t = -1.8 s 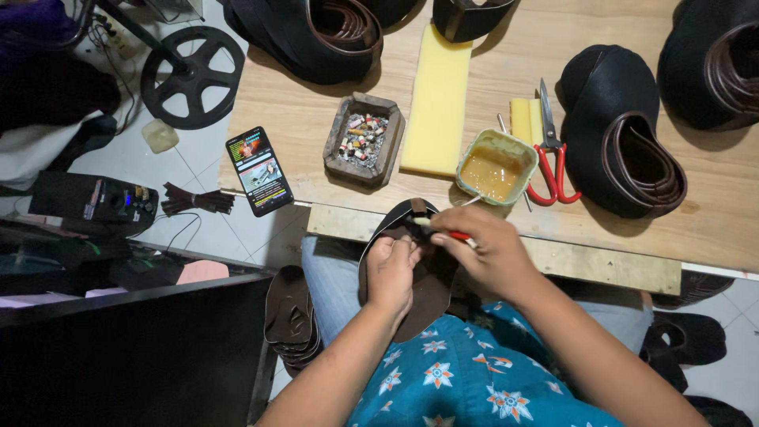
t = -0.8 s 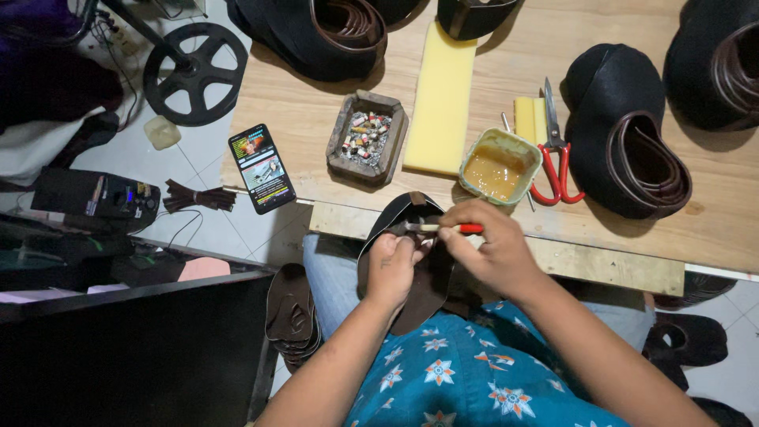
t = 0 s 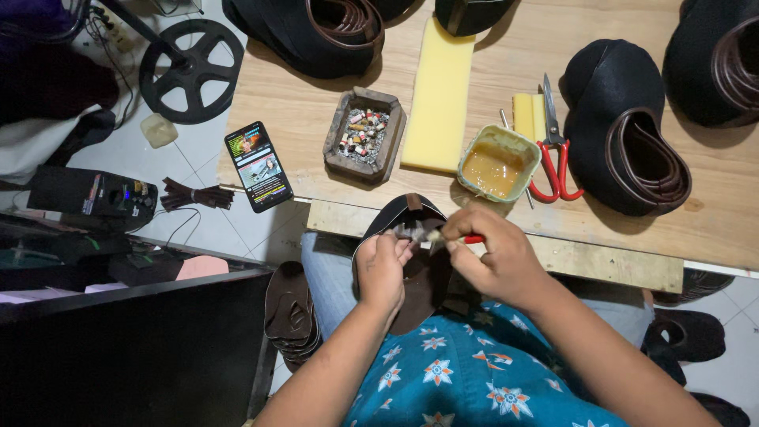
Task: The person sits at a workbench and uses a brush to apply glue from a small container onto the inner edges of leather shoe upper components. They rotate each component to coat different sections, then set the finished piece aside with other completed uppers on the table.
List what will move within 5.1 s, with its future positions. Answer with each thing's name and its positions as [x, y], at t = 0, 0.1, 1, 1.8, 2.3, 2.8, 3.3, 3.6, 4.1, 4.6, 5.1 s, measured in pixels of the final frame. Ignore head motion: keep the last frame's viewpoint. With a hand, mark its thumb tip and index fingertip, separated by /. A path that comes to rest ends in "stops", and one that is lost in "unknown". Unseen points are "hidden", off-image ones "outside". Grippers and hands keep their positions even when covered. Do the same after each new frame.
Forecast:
red-handled glue brush: [455, 238] [447, 233] [545, 186] [489, 234] [472, 235] [508, 248] [464, 211] [511, 218] [598, 223] [577, 222] [509, 222]
black shoe upper with brown lining: [409, 261] [409, 260] [419, 242] [421, 241] [420, 241] [420, 240] [413, 241] [411, 247] [471, 234] [431, 169] [377, 167]
left hand: [389, 234]/[403, 237] [389, 237]/[403, 241] [422, 213]/[428, 207] [424, 218]/[429, 219] [424, 215]/[431, 221] [423, 213]/[433, 219] [429, 235]/[427, 246] [428, 252]/[428, 247] [381, 232]/[366, 204] [432, 275]/[418, 254] [431, 239]/[391, 202]
right hand: [454, 248]/[455, 237] [446, 248]/[447, 236] [542, 189]/[547, 180] [488, 239]/[495, 227] [469, 257]/[474, 237] [494, 245]/[499, 240] [460, 218]/[464, 198] [498, 219]/[503, 206] [571, 215]/[563, 207] [542, 212]/[538, 202] [491, 218]/[486, 216]

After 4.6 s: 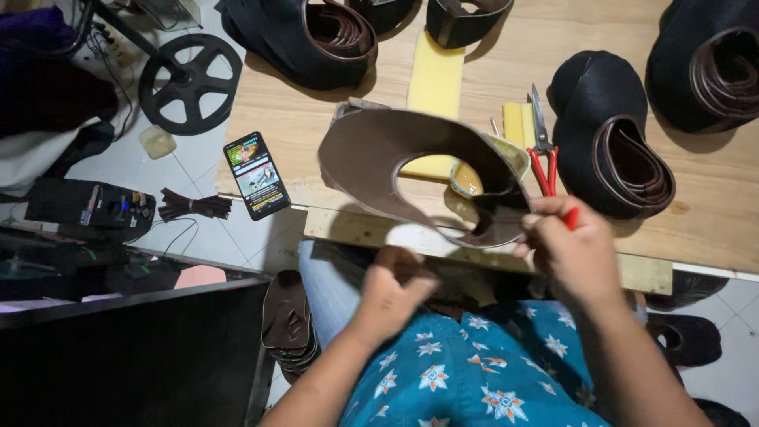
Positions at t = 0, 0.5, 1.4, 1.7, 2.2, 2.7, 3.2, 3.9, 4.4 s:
red-handled glue brush: [567, 225] [501, 227] [505, 223] [445, 229] [470, 238] [431, 255] [520, 172] [433, 244] [428, 247]
black shoe upper with brown lining: [425, 176] [372, 175] [390, 162] [414, 154] [419, 175] [427, 175] [412, 168] [417, 166] [424, 179]
left hand: [427, 280]/[414, 259] [426, 245]/[386, 209] [404, 230]/[398, 207] [409, 223]/[390, 198] [395, 228]/[370, 216] [397, 222]/[375, 216] [393, 224]/[370, 216] [388, 213]/[371, 211] [387, 221]/[375, 216]
right hand: [533, 216]/[529, 207] [484, 223]/[479, 221] [504, 229]/[501, 219] [440, 237]/[442, 222] [466, 242]/[468, 238] [427, 266]/[432, 253] [514, 178]/[521, 172] [429, 256]/[430, 241] [425, 250]/[431, 245]

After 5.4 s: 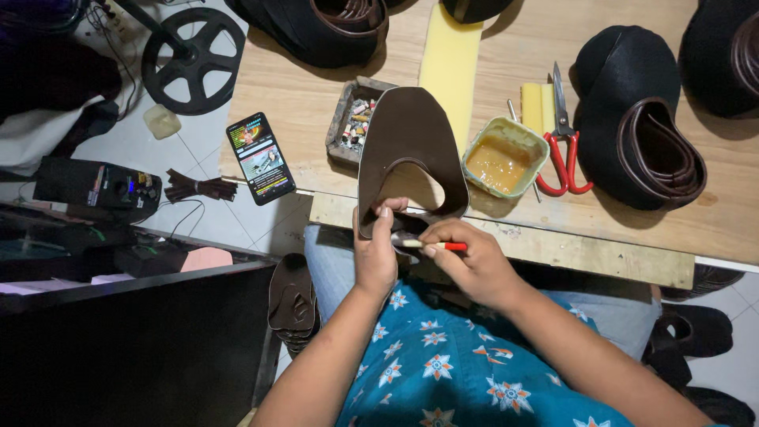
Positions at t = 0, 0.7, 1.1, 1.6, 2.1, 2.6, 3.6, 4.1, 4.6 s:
red-handled glue brush: [431, 246] [534, 169] [466, 236] [440, 249] [453, 262] [471, 266] [524, 242] [516, 225] [475, 282]
black shoe upper with brown lining: [412, 170] [381, 161] [376, 159] [389, 166] [381, 168] [429, 183] [432, 190] [432, 201] [442, 226]
left hand: [384, 212]/[391, 206] [379, 212]/[386, 204] [389, 213]/[385, 200] [371, 219]/[392, 209] [377, 212]/[404, 207] [395, 216]/[421, 230] [427, 239]/[405, 232] [433, 246]/[406, 243] [439, 264]/[402, 248]
right hand: [432, 252]/[432, 245] [524, 163]/[536, 156] [469, 252]/[470, 239] [443, 260]/[439, 246] [458, 277]/[454, 263] [469, 278]/[472, 266] [533, 244]/[537, 237] [524, 237]/[525, 227] [465, 293]/[469, 276]

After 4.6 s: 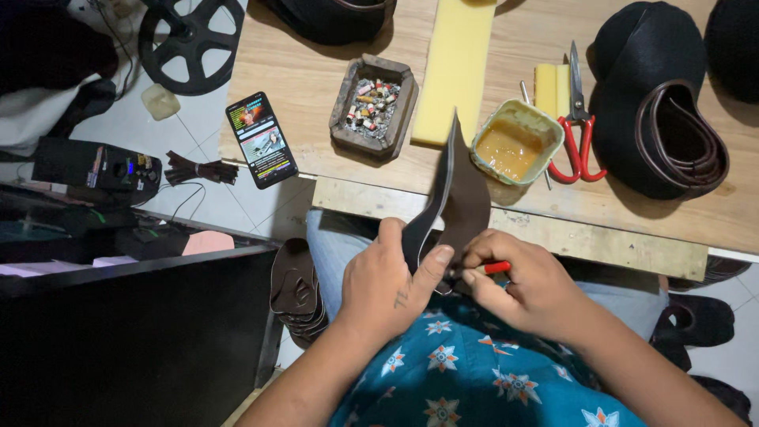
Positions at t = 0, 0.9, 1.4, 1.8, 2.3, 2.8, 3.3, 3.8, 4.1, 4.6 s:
red-handled glue brush: [482, 270] [546, 209] [603, 211] [589, 218] [580, 260] [497, 270] [620, 163] [597, 146] [529, 264] [433, 274]
black shoe upper with brown lining: [448, 213] [444, 217] [512, 193] [498, 191] [452, 217] [449, 245] [409, 262] [406, 269] [414, 253] [422, 241]
left hand: [445, 252]/[406, 236] [395, 263]/[402, 225] [391, 256]/[406, 205] [407, 265]/[412, 211] [389, 254]/[387, 218] [381, 261]/[395, 224] [337, 242]/[349, 209] [331, 234]/[346, 205] [351, 228]/[360, 193] [393, 247]/[383, 199]
right hand: [470, 282]/[475, 264] [524, 210]/[548, 170] [574, 185]/[574, 166] [564, 189]/[558, 169] [644, 254]/[581, 243] [507, 277]/[499, 273] [611, 173]/[609, 157] [592, 158]/[601, 145] [546, 274]/[537, 257] [428, 275]/[426, 273]

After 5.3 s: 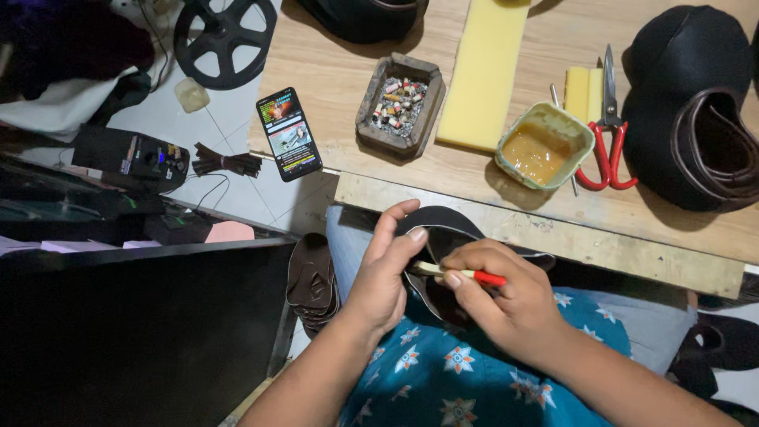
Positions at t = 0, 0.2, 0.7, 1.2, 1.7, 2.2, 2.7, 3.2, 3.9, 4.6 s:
red-handled glue brush: [458, 274] [468, 284] [628, 282] [467, 294] [452, 276] [490, 279] [525, 298] [707, 287] [703, 324] [687, 252]
black shoe upper with brown lining: [453, 255] [455, 259] [458, 271] [460, 272] [468, 259] [446, 269] [453, 265] [520, 60] outside outside
black shoe upper with brown lining: [693, 104] [693, 104] [693, 104] [693, 104] [693, 104] [693, 104] [693, 104] [693, 104] [693, 104] [721, 133]
left hand: [416, 235]/[420, 208] [418, 233]/[427, 221] [390, 240]/[406, 218] [420, 249]/[431, 230] [415, 242]/[430, 223] [395, 232]/[416, 227] [396, 235]/[414, 222] [460, 110]/[481, 114] outside [444, 212]/[444, 239]
right hand: [456, 281]/[454, 269] [458, 290]/[464, 283] [619, 276]/[625, 268] [482, 319]/[474, 307] [480, 320]/[472, 302] [491, 331]/[489, 302] [529, 331]/[534, 314] [717, 297]/[739, 303] [723, 328]/[716, 321] [663, 238]/[689, 232]

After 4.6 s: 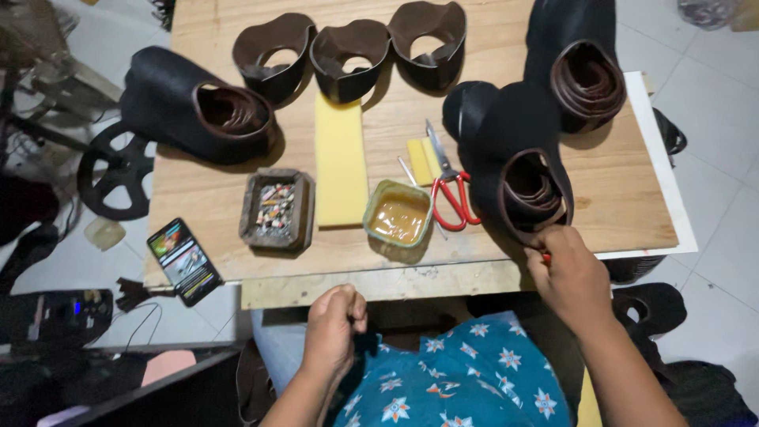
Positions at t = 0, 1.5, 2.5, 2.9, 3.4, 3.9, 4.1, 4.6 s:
red-handled glue brush: [546, 257] [464, 278] [400, 288] [397, 254] [372, 231] [384, 207] [390, 197] [420, 209]
black shoe upper with brown lining: [522, 164] [368, 317] [336, 336] [347, 328] [353, 298] [350, 290] [354, 289] [362, 280]
left hand: [350, 285]/[358, 309] [389, 368]/[376, 334] [360, 296]/[365, 282] [366, 289]/[372, 288] [365, 273]/[369, 273] [363, 257]/[362, 252] [366, 259]/[368, 264] [370, 254]/[381, 250]
right hand: [526, 251]/[540, 241] [431, 288]/[425, 283] [375, 290]/[372, 283] [373, 256]/[384, 255] [352, 227]/[363, 224] [349, 222]/[355, 214] [367, 198]/[372, 194] [414, 218]/[416, 204]

